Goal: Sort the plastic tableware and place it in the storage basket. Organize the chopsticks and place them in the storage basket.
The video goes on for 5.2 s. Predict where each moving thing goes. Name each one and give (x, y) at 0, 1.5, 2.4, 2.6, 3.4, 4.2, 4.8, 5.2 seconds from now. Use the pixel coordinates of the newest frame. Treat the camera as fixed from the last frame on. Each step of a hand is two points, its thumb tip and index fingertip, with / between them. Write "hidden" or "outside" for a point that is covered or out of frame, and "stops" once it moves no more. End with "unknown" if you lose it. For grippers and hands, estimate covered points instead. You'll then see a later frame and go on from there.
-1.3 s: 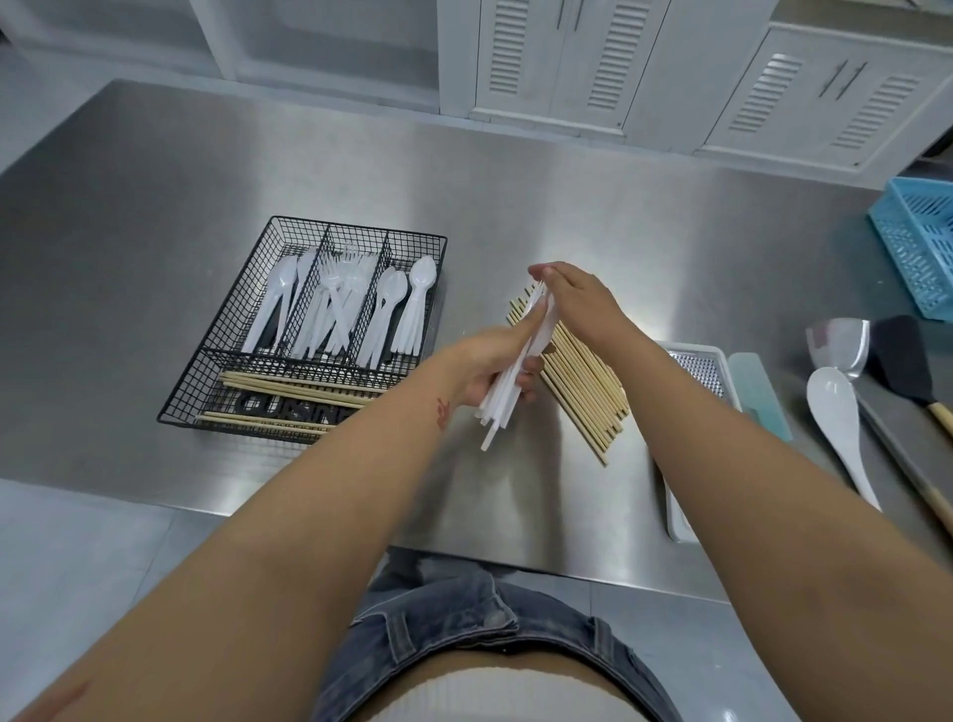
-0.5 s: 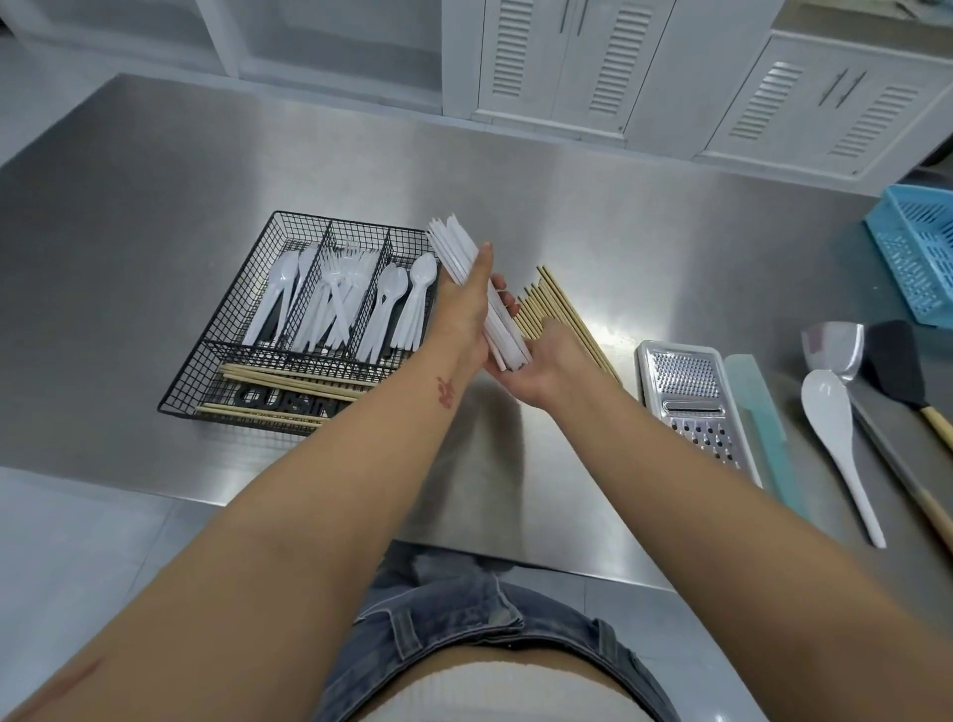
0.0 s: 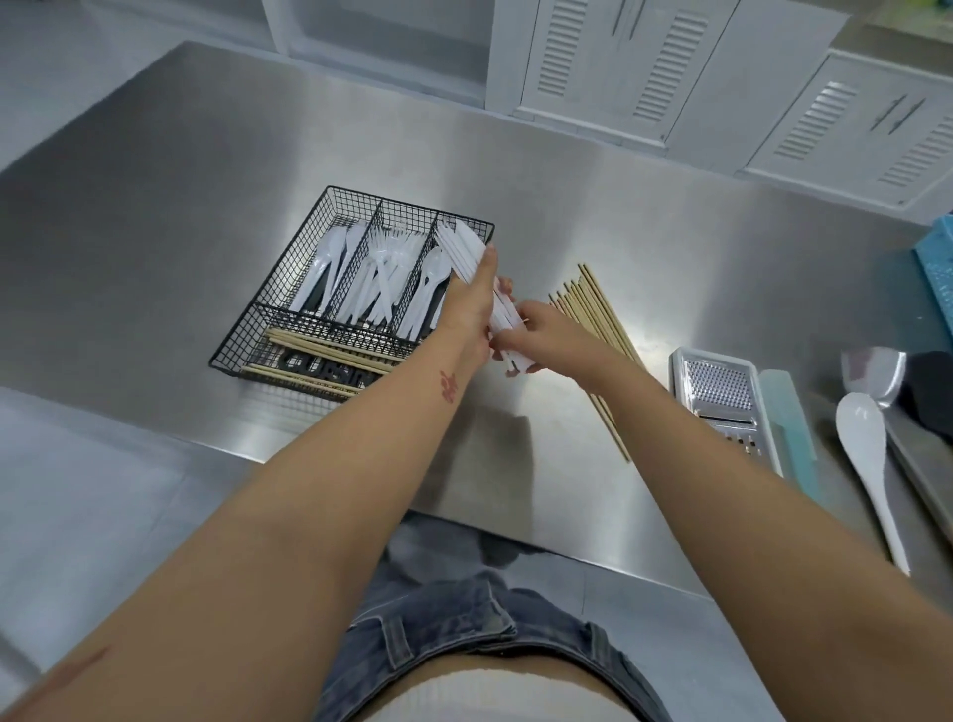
bundle of white plastic knives: (485, 295) (316, 255) (325, 263) stops
bundle of wooden chopsticks: (603, 345) (603, 345) (603, 345) (603, 345) (597, 361) (564, 366) (528, 337) (514, 272)
left hand: (495, 247)/(504, 271) (296, 277)/(291, 245) (353, 272)/(344, 242) (446, 296)/(439, 264) (568, 342)/(545, 313) (532, 294)/(543, 316) (558, 267)/(545, 296) (505, 205)/(518, 239)
right hand: (492, 342)/(494, 336) (314, 254)/(338, 254) (407, 284)/(424, 256) (507, 319)/(530, 293) (620, 371)/(635, 352) (585, 379)/(619, 364) (563, 332)/(573, 336) (623, 307)/(576, 330)

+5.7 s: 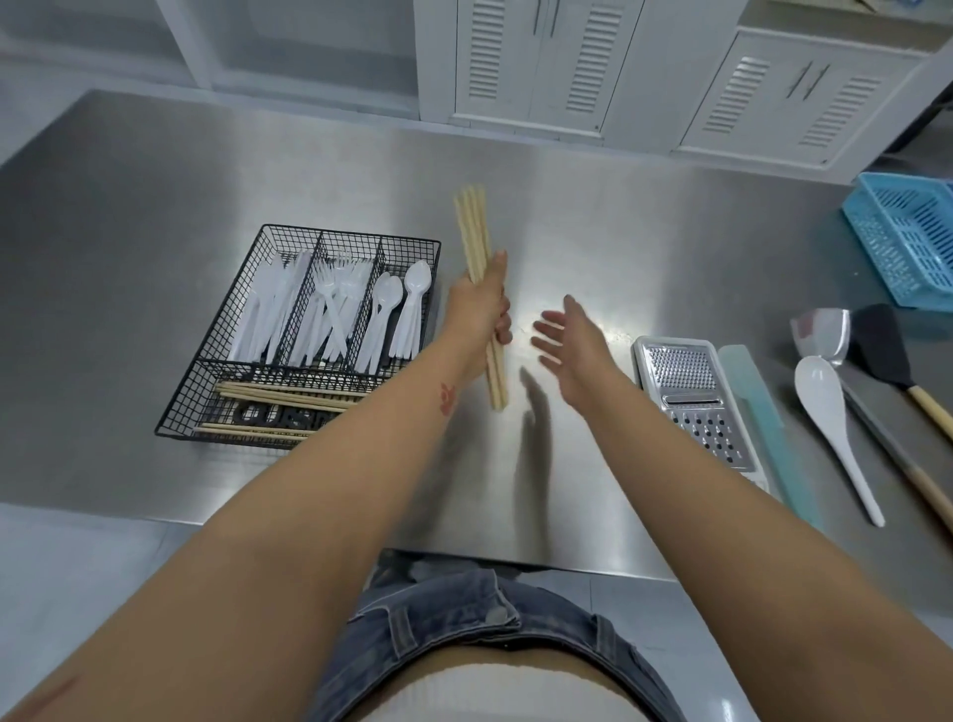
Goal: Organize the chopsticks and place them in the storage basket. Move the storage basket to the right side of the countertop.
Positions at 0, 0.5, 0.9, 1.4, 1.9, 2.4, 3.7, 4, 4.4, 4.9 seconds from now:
bundle of white plastic knives: (270, 307) (270, 307) (270, 307) (270, 307) (270, 307) (270, 307) (787, 370) (904, 362) outside outside
bundle of wooden chopsticks: (482, 298) (491, 407) (432, 313) (301, 385) (306, 415) (306, 415) (804, 525) (911, 512) outside outside
black wire cutlery basket: (313, 336) (313, 336) (313, 336) (313, 336) (313, 336) (321, 338) (853, 442) outside outside outside
left hand: (503, 252)/(495, 288) (557, 385)/(521, 398) (421, 250)/(441, 288) (238, 325)/(171, 316) (263, 377)/(243, 337) (213, 334)/(221, 349) (713, 371)/(706, 373) (829, 356)/(824, 356) outside outside
right hand: (562, 301)/(533, 317) (535, 299)/(516, 330) (467, 349)/(490, 340) (351, 401)/(362, 383) (320, 405)/(352, 375) (420, 365)/(428, 354) outside outside outside outside

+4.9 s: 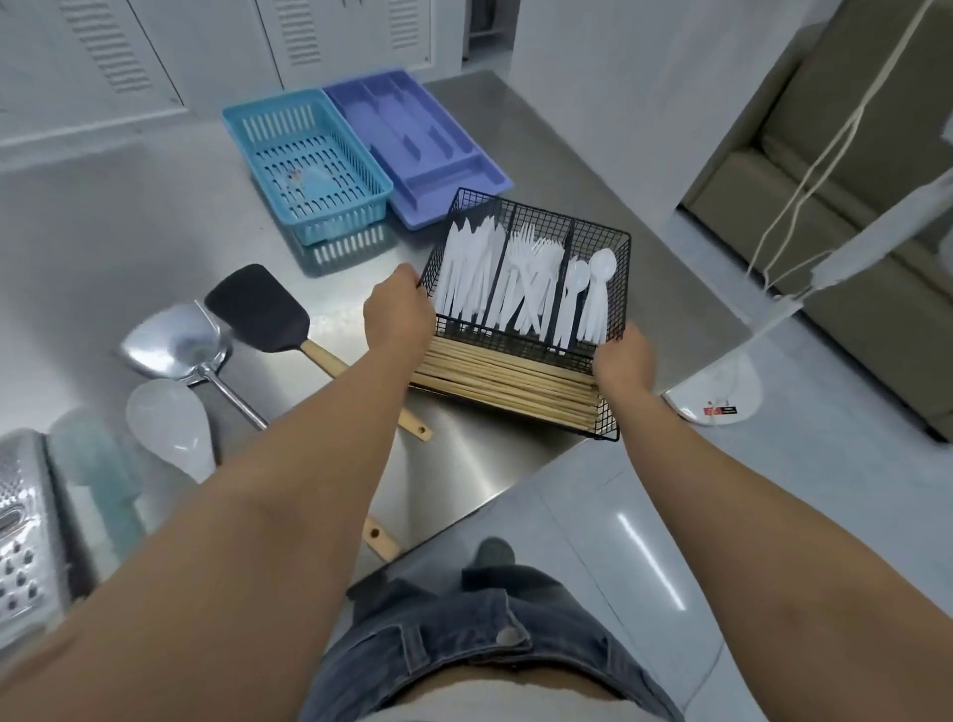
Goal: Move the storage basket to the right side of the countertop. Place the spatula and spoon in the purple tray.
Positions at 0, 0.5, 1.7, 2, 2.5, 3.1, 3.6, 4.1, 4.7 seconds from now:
bundle of white plastic knives: (469, 269) (486, 263) (487, 220) stops
bundle of wooden chopsticks: (506, 384) (504, 374) (443, 311) stops
black wire cutlery basket: (521, 310) (533, 305) (511, 268) stops
metal spatula with wooden handle: (246, 412) (246, 412) (246, 412) (246, 412) (246, 412) (210, 379) (142, 269) (364, 154) (389, 136)
black spatula with wooden handle: (307, 345) (307, 345) (307, 345) (307, 345) (308, 348) (287, 323) (266, 239) (442, 124) (432, 107)
left hand: (409, 286)/(412, 285) (424, 275)/(427, 270) (423, 303)/(396, 267) (405, 313)/(375, 280) (310, 429)/(271, 446) (253, 416)/(218, 413) (200, 376)/(136, 296) (392, 231)/(360, 175) (425, 184)/(389, 146)
right hand: (618, 352)/(613, 333) (527, 337)/(531, 298) (473, 296)/(477, 285) (463, 291)/(474, 264) (364, 404)/(380, 379) (364, 364)/(347, 345) (363, 319)/(309, 266) (496, 193)/(470, 148) (476, 144)/(454, 122)

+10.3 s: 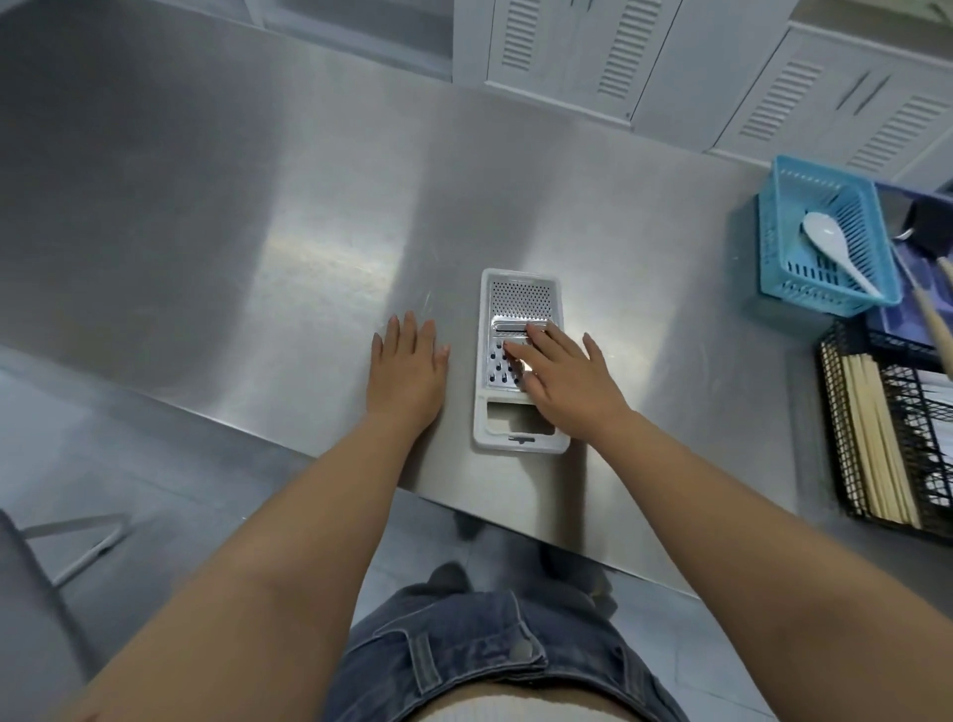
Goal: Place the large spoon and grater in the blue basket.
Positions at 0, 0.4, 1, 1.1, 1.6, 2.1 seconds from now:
white-framed metal grater: (521, 359) (544, 355) (742, 338) (781, 312) (864, 244) (821, 239)
left hand: (436, 346)/(423, 318) (463, 345)/(443, 316) (651, 335)/(631, 304) (679, 330)/(659, 300) (733, 305)/(713, 277) (724, 301)/(710, 273)
right hand: (526, 370)/(510, 343) (503, 393)/(534, 339) (721, 381)/(740, 331) (763, 356)/(788, 308) (845, 256)/(856, 235) (800, 238)/(809, 233)

